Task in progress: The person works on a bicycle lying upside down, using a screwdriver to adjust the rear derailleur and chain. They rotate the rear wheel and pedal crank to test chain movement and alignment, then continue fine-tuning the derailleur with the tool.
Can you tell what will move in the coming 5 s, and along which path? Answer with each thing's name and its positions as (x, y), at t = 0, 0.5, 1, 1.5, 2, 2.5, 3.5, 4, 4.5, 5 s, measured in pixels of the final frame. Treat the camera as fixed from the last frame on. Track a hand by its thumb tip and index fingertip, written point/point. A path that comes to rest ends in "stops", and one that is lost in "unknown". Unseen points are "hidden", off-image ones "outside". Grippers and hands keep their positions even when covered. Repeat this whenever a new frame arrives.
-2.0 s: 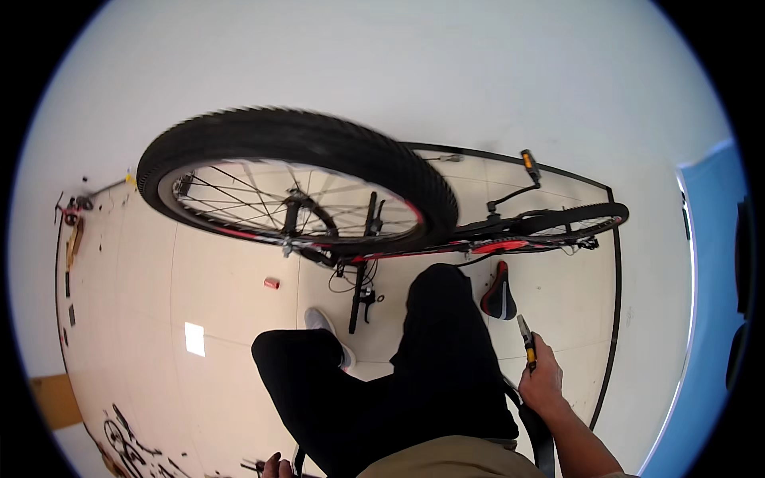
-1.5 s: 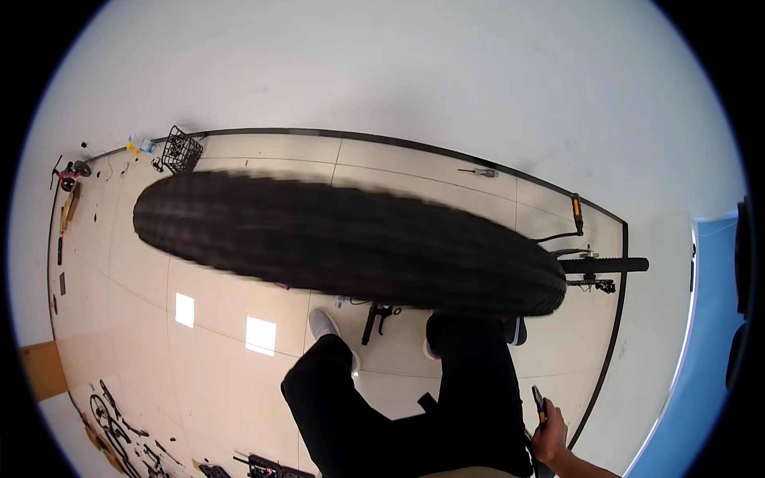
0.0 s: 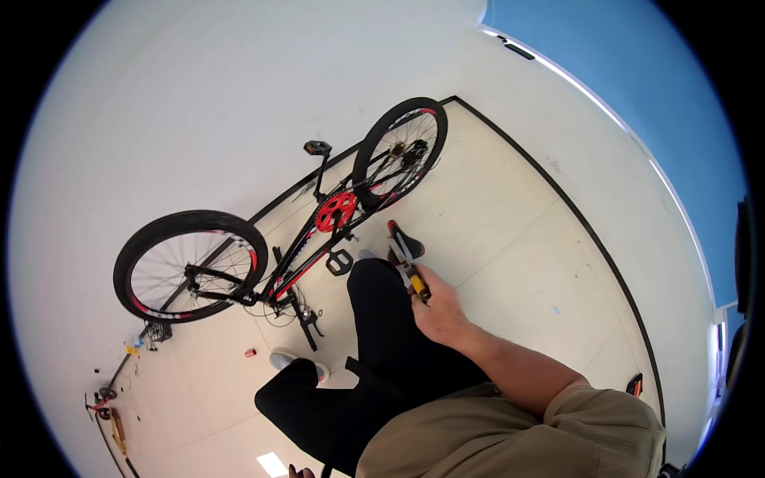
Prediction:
yellow-handled pliers: (411, 274) (394, 292) (382, 305) (395, 301) (398, 300) (388, 310) (398, 312) (404, 304) (399, 303) (389, 296)
left hand: (308, 470)/(293, 466) (297, 472)/(285, 469) (301, 474)/(283, 473) (306, 471)/(291, 469) (310, 471)/(295, 468) (310, 473)/(296, 471) (314, 473)/(301, 471) (315, 472)/(299, 469) (311, 470)/(296, 469) (240, 445)/(212, 438)
right hand: (417, 293)/(413, 266) (402, 311)/(397, 282) (395, 328)/(391, 294) (402, 322)/(394, 292) (405, 320)/(399, 291) (398, 330)/(391, 298) (404, 330)/(396, 301) (410, 323)/(403, 297) (404, 321)/(395, 298) (391, 316)/(383, 289)

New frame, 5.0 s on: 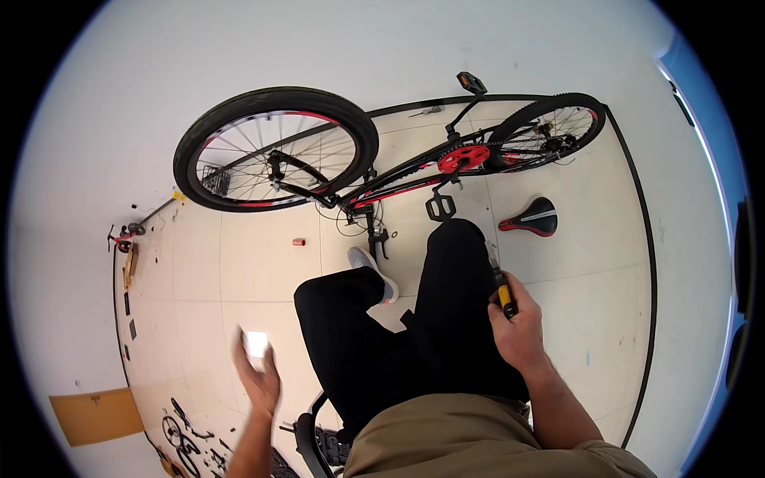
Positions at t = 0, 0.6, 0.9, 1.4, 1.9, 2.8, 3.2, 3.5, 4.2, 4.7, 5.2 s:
yellow-handled pliers: (502, 287) (555, 277) (524, 302) hidden hidden hidden hidden hidden hidden hidden hidden
black and red bicycle: (440, 163) (447, 159) (447, 163) (450, 160) (440, 165) (459, 172) (442, 172) (429, 180) (438, 176) (449, 159) (449, 159)
left hand: (267, 349)/(240, 331) (241, 103)/(221, 93) (193, 130)/(188, 125) (231, 110)/(216, 107) (249, 109)/(228, 100) (232, 128)/(239, 94) (206, 140)/(207, 110) (205, 130)/(205, 102) (256, 112)/(255, 83) (283, 116)/(294, 89) (295, 128)/(311, 105)
right hand: (493, 306)/(499, 276) (547, 293)/(549, 285) (521, 312)/(526, 312) (497, 231)/(502, 226) (479, 141)/(479, 155) (478, 148)/(478, 152) (469, 151)/(468, 155) (468, 156)/(464, 161) (487, 146)/(481, 154) (507, 158)/(502, 161) (511, 167)/(507, 169)

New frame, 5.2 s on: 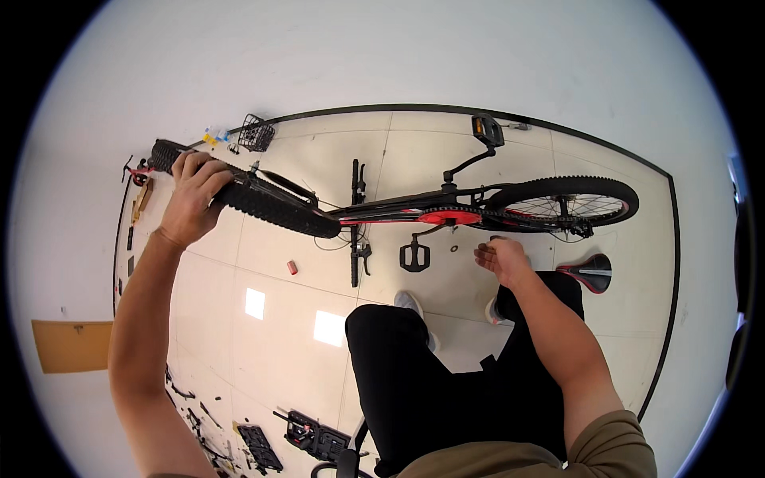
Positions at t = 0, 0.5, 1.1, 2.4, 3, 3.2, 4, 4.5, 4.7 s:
left hand: (220, 193)/(230, 174) (252, 185)/(254, 161) (264, 148)/(259, 122) (262, 183)/(269, 157) (261, 174)/(268, 148) (272, 170)/(276, 144) (259, 179)/(262, 139) (428, 255)/(413, 228) (449, 227)/(429, 202)
right hand: (489, 242)/(485, 242) (477, 265)/(478, 255) (474, 276)/(473, 265) (472, 273)/(470, 263) (467, 283)/(465, 273) (463, 283)/(459, 272) (466, 286)/(462, 271) (483, 271)/(479, 261) (504, 259)/(498, 254)

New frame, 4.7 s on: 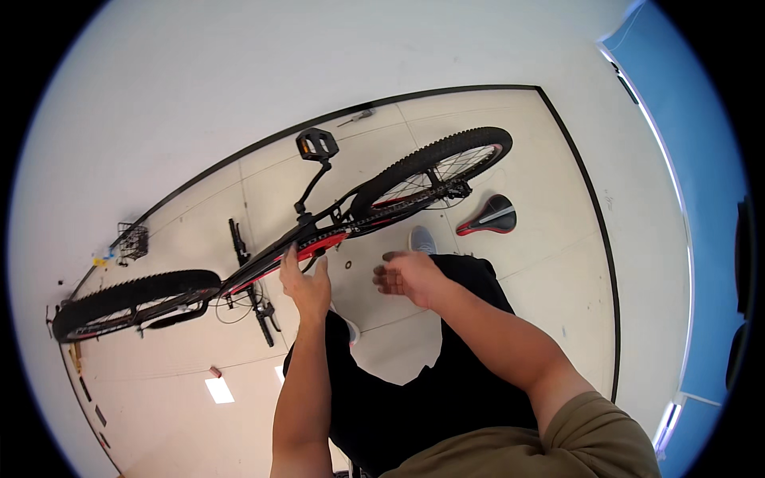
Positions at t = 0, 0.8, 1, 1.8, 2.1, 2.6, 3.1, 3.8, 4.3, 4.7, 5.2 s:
black and red bicycle: (298, 238) (305, 230) (307, 223) (308, 221) (308, 223) (303, 221) (301, 223) (304, 230) (304, 225) (304, 230) (307, 231)
left hand: (323, 260)/(293, 245) (335, 245)/(326, 235) (338, 242)/(329, 232) (327, 244)/(329, 236) (329, 241)/(329, 235) (334, 249)/(324, 224) (323, 251)/(316, 235) (305, 261)/(301, 253) (323, 254)/(308, 232) (345, 235)/(341, 230) (344, 234)/(342, 230)
right hand: (389, 264)/(383, 260) (378, 206)/(372, 209) (376, 204)/(371, 208) (347, 217)/(346, 218) (370, 199)/(361, 204) (420, 182)/(406, 182) (445, 171)/(434, 175) (437, 180)/(428, 179) (428, 182)/(419, 183) (445, 181)/(437, 182) (470, 172)/(461, 171)

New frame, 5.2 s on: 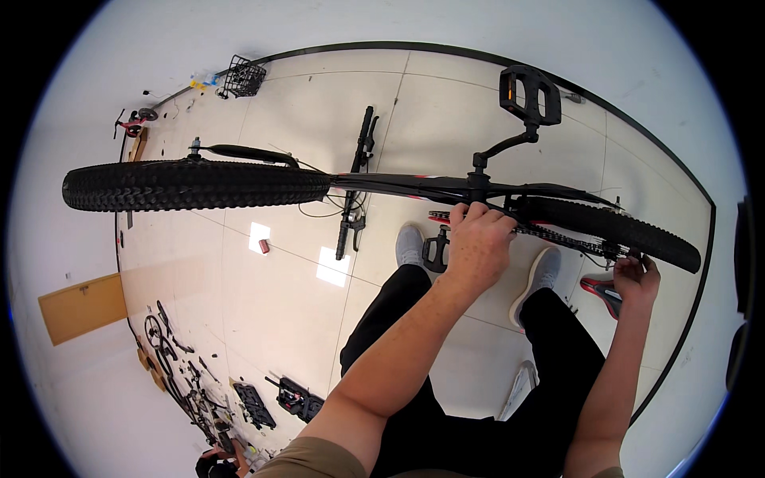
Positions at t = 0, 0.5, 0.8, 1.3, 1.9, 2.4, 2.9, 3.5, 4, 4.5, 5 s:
left hand: (511, 234)/(512, 228) (520, 244)/(522, 230) (525, 243)/(524, 229) (515, 235)/(512, 226) (512, 230)/(510, 222) (511, 236)/(507, 230) (511, 242)/(507, 232) stops
right hand: (644, 256)/(637, 248) (649, 263)/(645, 256) (662, 268)/(658, 269) (656, 273)/(654, 271) (655, 258)/(653, 256) (649, 276)/(650, 272) (648, 272)/(645, 273) (647, 274)/(642, 278) (644, 264)/(641, 265) (629, 253)/(622, 252) (628, 262)/(621, 255)

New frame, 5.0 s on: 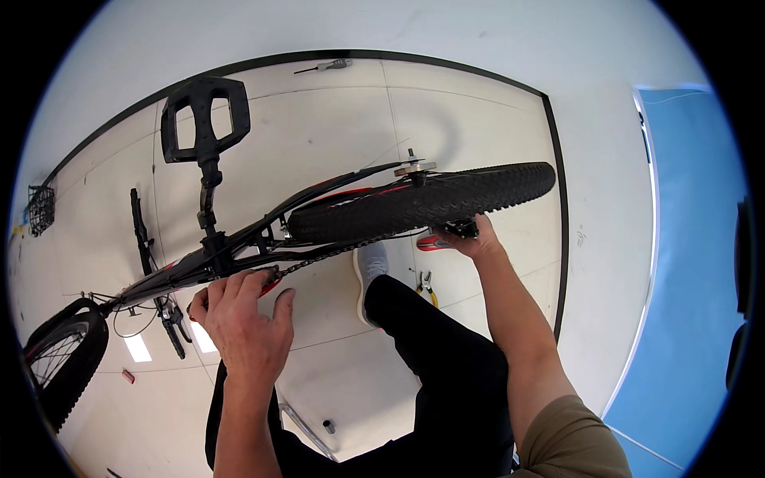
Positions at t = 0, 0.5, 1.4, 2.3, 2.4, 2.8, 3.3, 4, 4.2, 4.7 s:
black and red bicycle: (210, 257) (211, 252) (214, 252) (215, 252) (215, 253) (212, 254) (215, 251) (215, 249) (215, 245) (216, 242)
left hand: (282, 296)/(265, 279) (270, 286)/(265, 276) (273, 284)/(262, 273) (272, 281)/(264, 275) (273, 280)/(265, 273) (274, 284)/(266, 278) (294, 293)/(274, 295) (298, 282)/(287, 278) (307, 274)/(287, 268) (306, 276)/(288, 269)
right hand: (460, 205)/(448, 201) (470, 205)/(461, 202) (458, 195)/(454, 196) (459, 197)/(459, 195) (462, 197)/(462, 195) (461, 196)/(461, 193) (461, 201)/(464, 193) (466, 216)/(462, 199) (466, 203)/(463, 193) (471, 193)/(471, 188)

